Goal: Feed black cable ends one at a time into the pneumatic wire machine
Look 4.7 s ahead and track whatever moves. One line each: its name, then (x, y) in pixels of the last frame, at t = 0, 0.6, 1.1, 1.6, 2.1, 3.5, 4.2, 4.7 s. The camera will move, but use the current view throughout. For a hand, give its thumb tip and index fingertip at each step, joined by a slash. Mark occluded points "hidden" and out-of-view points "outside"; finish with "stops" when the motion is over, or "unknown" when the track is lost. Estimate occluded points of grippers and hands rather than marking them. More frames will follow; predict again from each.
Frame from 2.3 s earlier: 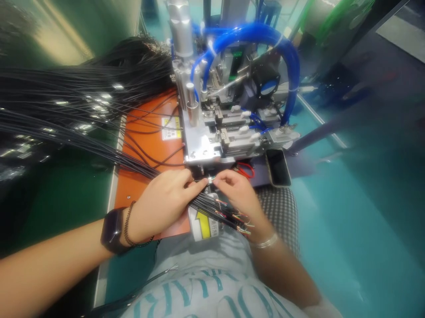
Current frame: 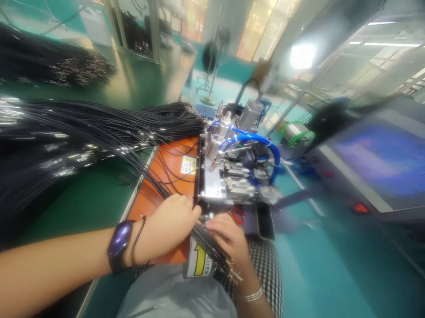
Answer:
bundle of black cables: (158, 185) (158, 191) (160, 192) (161, 190) (162, 191) (167, 192) stops
single black cable: (205, 225) (210, 225) (209, 225) (210, 217) stops
left hand: (190, 218)/(193, 218) (201, 220)/(198, 226) (200, 224)/(197, 228) (201, 220)/(212, 216) (200, 221)/(213, 217) (197, 218)/(211, 216) (193, 222)/(213, 216) (196, 223)/(208, 217)
right hand: (214, 230)/(205, 229) (217, 228)/(214, 225) (215, 223)/(211, 228) (215, 218)/(215, 224) (215, 217)/(215, 223) (216, 216)/(216, 220) (217, 214)/(215, 217) (217, 212)/(213, 212)

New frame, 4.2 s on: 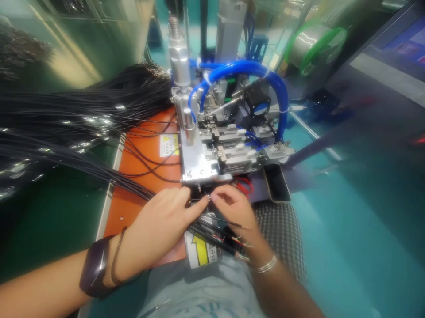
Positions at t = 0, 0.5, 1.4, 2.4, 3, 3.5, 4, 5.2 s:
bundle of black cables: (138, 189) (138, 189) (135, 190) (133, 193) (129, 182) (128, 191) (131, 193) (136, 191)
single black cable: (207, 199) (204, 200) (199, 201) (199, 201) hidden hidden hidden hidden
single black cable: hidden hidden hidden hidden (200, 217) (199, 209) (201, 206) (202, 206)
left hand: (186, 212)/(209, 199) (188, 213)/(201, 202) (168, 220)/(184, 213) (168, 231)/(188, 209) (167, 213)/(183, 204) (179, 225)/(201, 209) (183, 220)/(194, 212) (188, 216)/(200, 210)
right hand: (213, 195)/(211, 198) (212, 193)/(208, 193) (210, 193)/(214, 203) (215, 198)/(211, 198) (218, 227)/(211, 227) (203, 213)/(196, 212) (210, 203)/(209, 203) (210, 208)/(202, 212)

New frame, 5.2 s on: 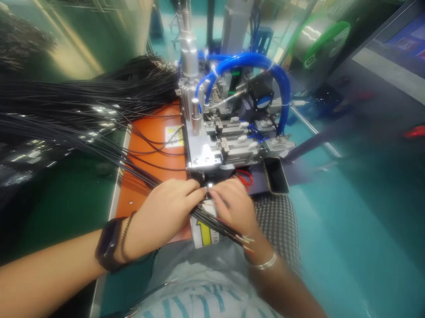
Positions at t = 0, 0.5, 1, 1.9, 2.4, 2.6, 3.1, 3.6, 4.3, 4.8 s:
bundle of black cables: (145, 177) (146, 173) (148, 175) (146, 175) (146, 175) (144, 174) (140, 176) (138, 177) (132, 167) (135, 171)
left hand: (193, 201)/(203, 196) (195, 194)/(211, 189) (196, 196)/(208, 188) (195, 197)/(200, 192) (189, 196)/(192, 198) (189, 202)/(194, 193) (183, 206)/(190, 204) (187, 204)/(191, 205) (189, 196)/(189, 197) (195, 196)/(194, 202)
right hand: (213, 194)/(206, 197) (217, 189)/(214, 193) (215, 188)/(216, 190) (216, 183)/(215, 187) (214, 182)/(215, 190) (213, 182)/(215, 190) (218, 187)/(213, 188) (220, 191)/(215, 185) (212, 202)/(203, 204) (216, 200)/(210, 197)

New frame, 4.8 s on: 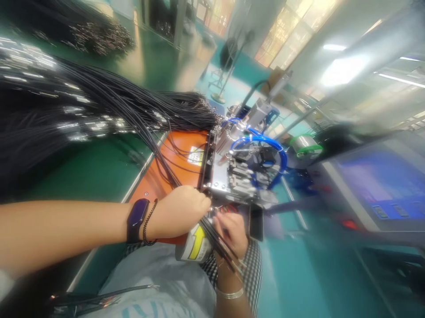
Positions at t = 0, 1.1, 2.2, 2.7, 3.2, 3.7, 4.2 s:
bundle of black cables: (167, 170) (169, 173) (178, 173) (180, 177) (180, 177) (176, 175) (174, 176)
left hand: (202, 209)/(200, 213) (200, 211)/(198, 215) (197, 205)/(209, 207) (197, 211)/(213, 207) (196, 208)/(208, 206) (196, 210)/(197, 209) (193, 211)/(206, 206)
right hand: (216, 218)/(216, 214) (215, 209)/(214, 210) (215, 211)/(215, 213) (215, 206)/(214, 210) (217, 206)/(214, 201) (217, 204)/(214, 209) (218, 205)/(214, 206)

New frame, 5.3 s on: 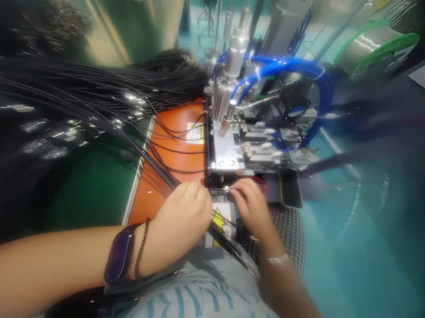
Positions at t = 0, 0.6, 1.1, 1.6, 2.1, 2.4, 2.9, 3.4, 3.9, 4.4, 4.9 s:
bundle of black cables: (165, 173) (163, 171) (162, 166) (163, 167) (165, 168) (166, 167) (168, 164) (169, 166) (169, 164) (171, 166) (166, 163)
single black cable: hidden (228, 220) (221, 201) (225, 195) (226, 190) (226, 191) (226, 190) (227, 191) (227, 191) (230, 189) (220, 189)
left hand: (201, 208)/(207, 196) (198, 207)/(203, 204) (207, 200)/(209, 203) (212, 199)/(211, 204) (213, 198)/(211, 204) (214, 199)/(215, 201) (214, 195)/(220, 194) (216, 194)/(217, 193) (216, 194)/(217, 193) (211, 194)/(228, 190) (198, 193)/(204, 196)
right hand: (233, 190)/(229, 191) (250, 234)/(240, 236) (226, 205)/(216, 203) (234, 200)/(232, 196) (235, 192)/(233, 193) (232, 193)/(228, 194) (232, 192)/(231, 194) (231, 190)/(232, 194) (232, 188)/(231, 186) (231, 185)/(231, 190) (232, 184)/(231, 186)

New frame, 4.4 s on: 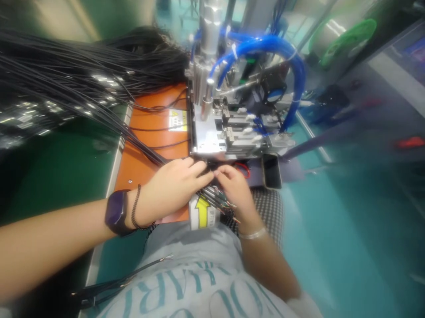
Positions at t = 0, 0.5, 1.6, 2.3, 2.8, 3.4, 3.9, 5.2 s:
bundle of black cables: (151, 155) (145, 151) (141, 152) (141, 151) (138, 152) (141, 152) (148, 150) (153, 155)
single black cable: (214, 175) (204, 175) hidden hidden hidden hidden hidden hidden
single black cable: hidden hidden (207, 195) (209, 181) (206, 177) (205, 177) (212, 175) (214, 175)
left hand: (195, 180)/(212, 176) (181, 180)/(188, 182) (186, 184)/(188, 188) (195, 190)/(197, 187) (198, 182)/(193, 185) (196, 187)/(193, 189) (196, 178)/(211, 174) (196, 182)/(212, 175)
right hand: (214, 171)/(215, 177) (215, 170)/(215, 172) (220, 194)/(214, 195) (217, 183)/(213, 181) (212, 181)/(210, 182) (210, 179)/(205, 180) (216, 176)/(216, 180) (216, 172)/(215, 176)

